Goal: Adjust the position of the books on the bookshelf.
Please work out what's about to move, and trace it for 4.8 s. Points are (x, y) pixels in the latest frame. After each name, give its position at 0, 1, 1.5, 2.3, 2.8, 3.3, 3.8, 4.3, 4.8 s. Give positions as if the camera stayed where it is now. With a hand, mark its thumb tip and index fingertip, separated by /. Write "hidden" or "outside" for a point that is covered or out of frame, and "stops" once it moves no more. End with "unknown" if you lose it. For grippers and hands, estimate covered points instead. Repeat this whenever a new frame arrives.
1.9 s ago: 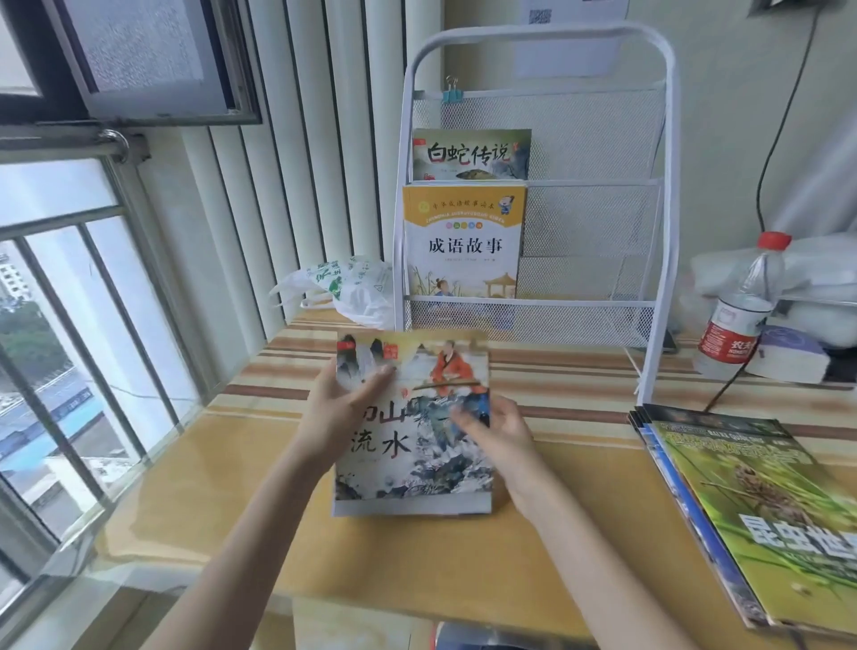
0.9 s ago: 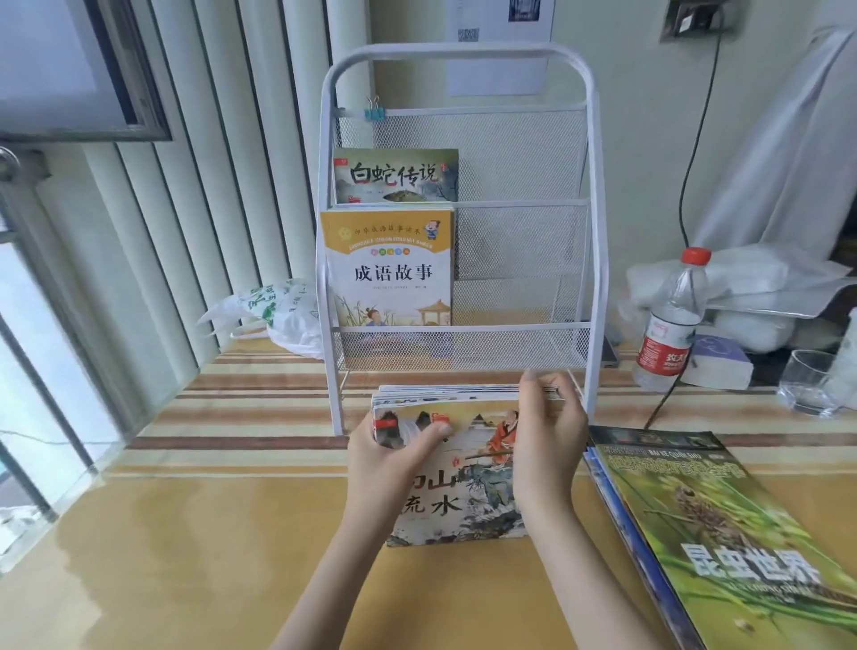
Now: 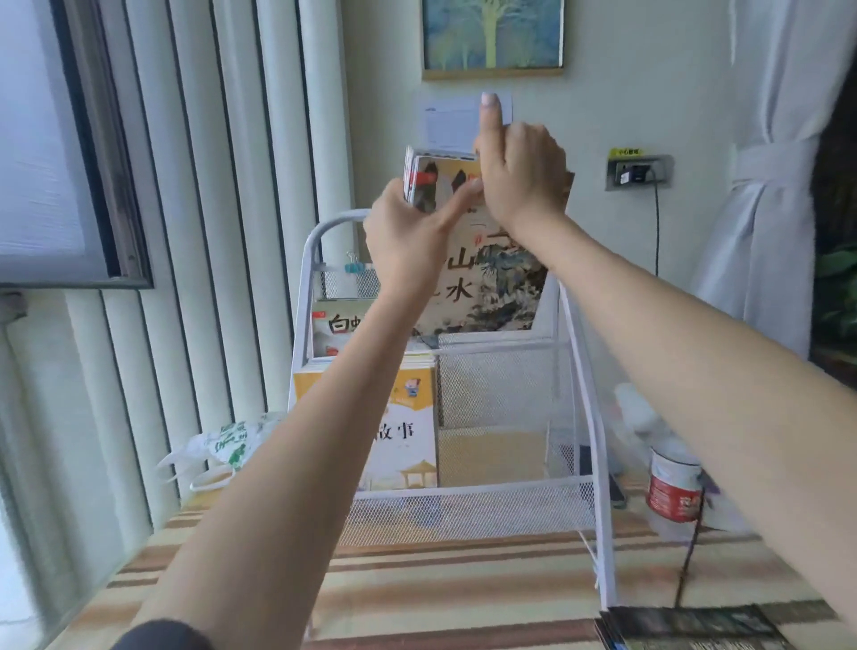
stack of picture books with landscape cover (高山流水): (479, 248) (496, 343) (499, 353) (506, 348) (501, 318) stops
stack of books with green insect cover (昆虫世界): (696, 630) (696, 630) (696, 630) (696, 630) outside outside (601, 630) outside (507, 405)
left hand: (483, 173)/(440, 207) (489, 297)/(453, 278) (487, 308)/(463, 281) (521, 370)/(532, 320) outside outside (596, 644)/(553, 562) outside/(510, 600) (485, 385)/(469, 385)
right hand: (489, 101)/(498, 178) (479, 248)/(497, 290) (487, 269)/(498, 265) (549, 373)/(545, 331) outside outside (708, 623)/(685, 596) outside/(617, 623) (541, 361)/(569, 321)

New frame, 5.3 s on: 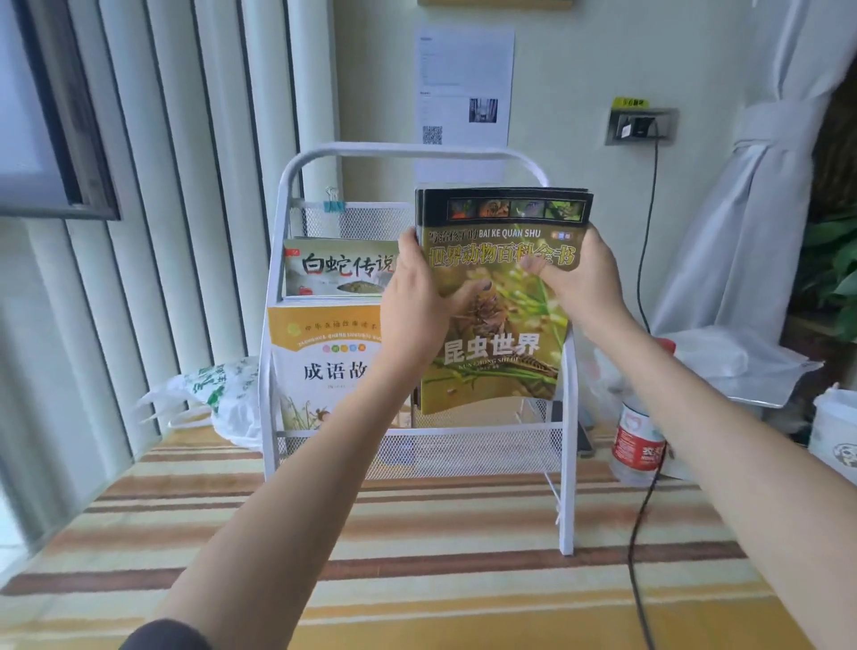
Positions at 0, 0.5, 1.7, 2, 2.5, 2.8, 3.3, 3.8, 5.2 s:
stack of books with green insect cover (昆虫世界): (495, 302) (489, 343) (482, 369) (482, 368) (483, 369) (488, 377) stops
white metal mesh book rack: (418, 348) (418, 348) (418, 348) (418, 348) (418, 348) (418, 348) (418, 347) (420, 360) (421, 397)
stack of yellow and white idiom books (成语故事): (335, 378) (335, 378) (335, 378) (335, 378) (335, 378) (335, 378) (335, 378) (335, 378) (330, 434)
left hand: (487, 278)/(415, 231) (464, 310)/(437, 247) (464, 328)/(442, 252) (462, 325)/(445, 243) (459, 357)/(456, 300) (333, 424)/(292, 370) (308, 440)/(311, 478) (294, 465)/(300, 513) (284, 408)/(244, 357)
right hand: (512, 254)/(546, 233) (505, 303)/(552, 229) (487, 271)/(497, 264) (493, 296)/(504, 259) (468, 352)/(484, 300) (524, 411)/(565, 358) (546, 416)/(561, 430) (563, 442)/(578, 454) (353, 423)/(412, 341)

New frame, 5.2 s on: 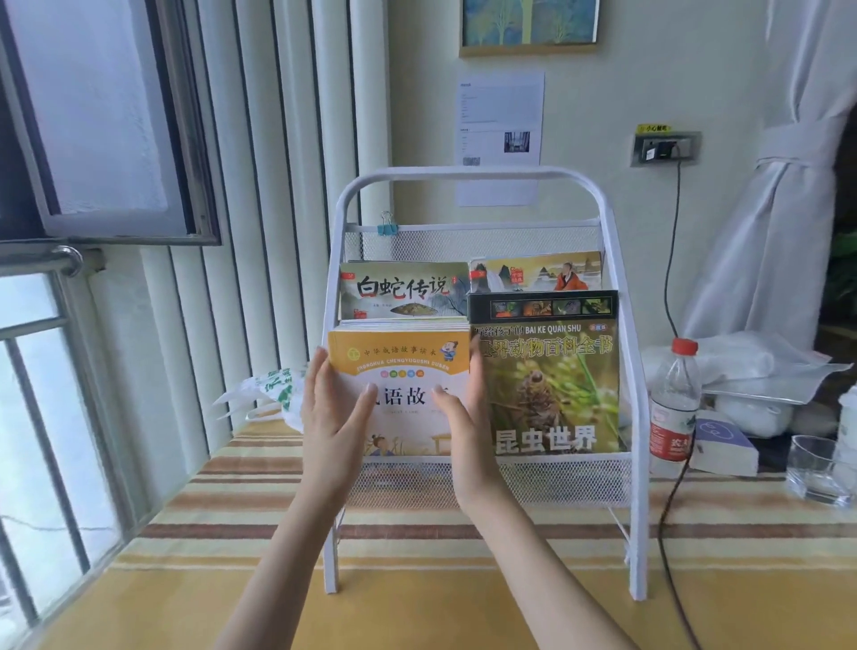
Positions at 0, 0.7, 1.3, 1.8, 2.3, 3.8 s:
stack of green picture books (白蛇传说): (404, 290) (404, 290) (404, 290) (393, 294) (401, 293) (380, 289)
left hand: (372, 383)/(342, 345) (461, 323)/(445, 302) (454, 324)/(442, 331) (450, 325)/(437, 341) (452, 335)/(438, 343) (451, 345)/(420, 304)
right hand: (429, 389)/(469, 332) (455, 299)/(473, 302) (469, 263)/(474, 252) (377, 273)/(372, 252) (335, 279)/(343, 260) (398, 257)/(383, 231)

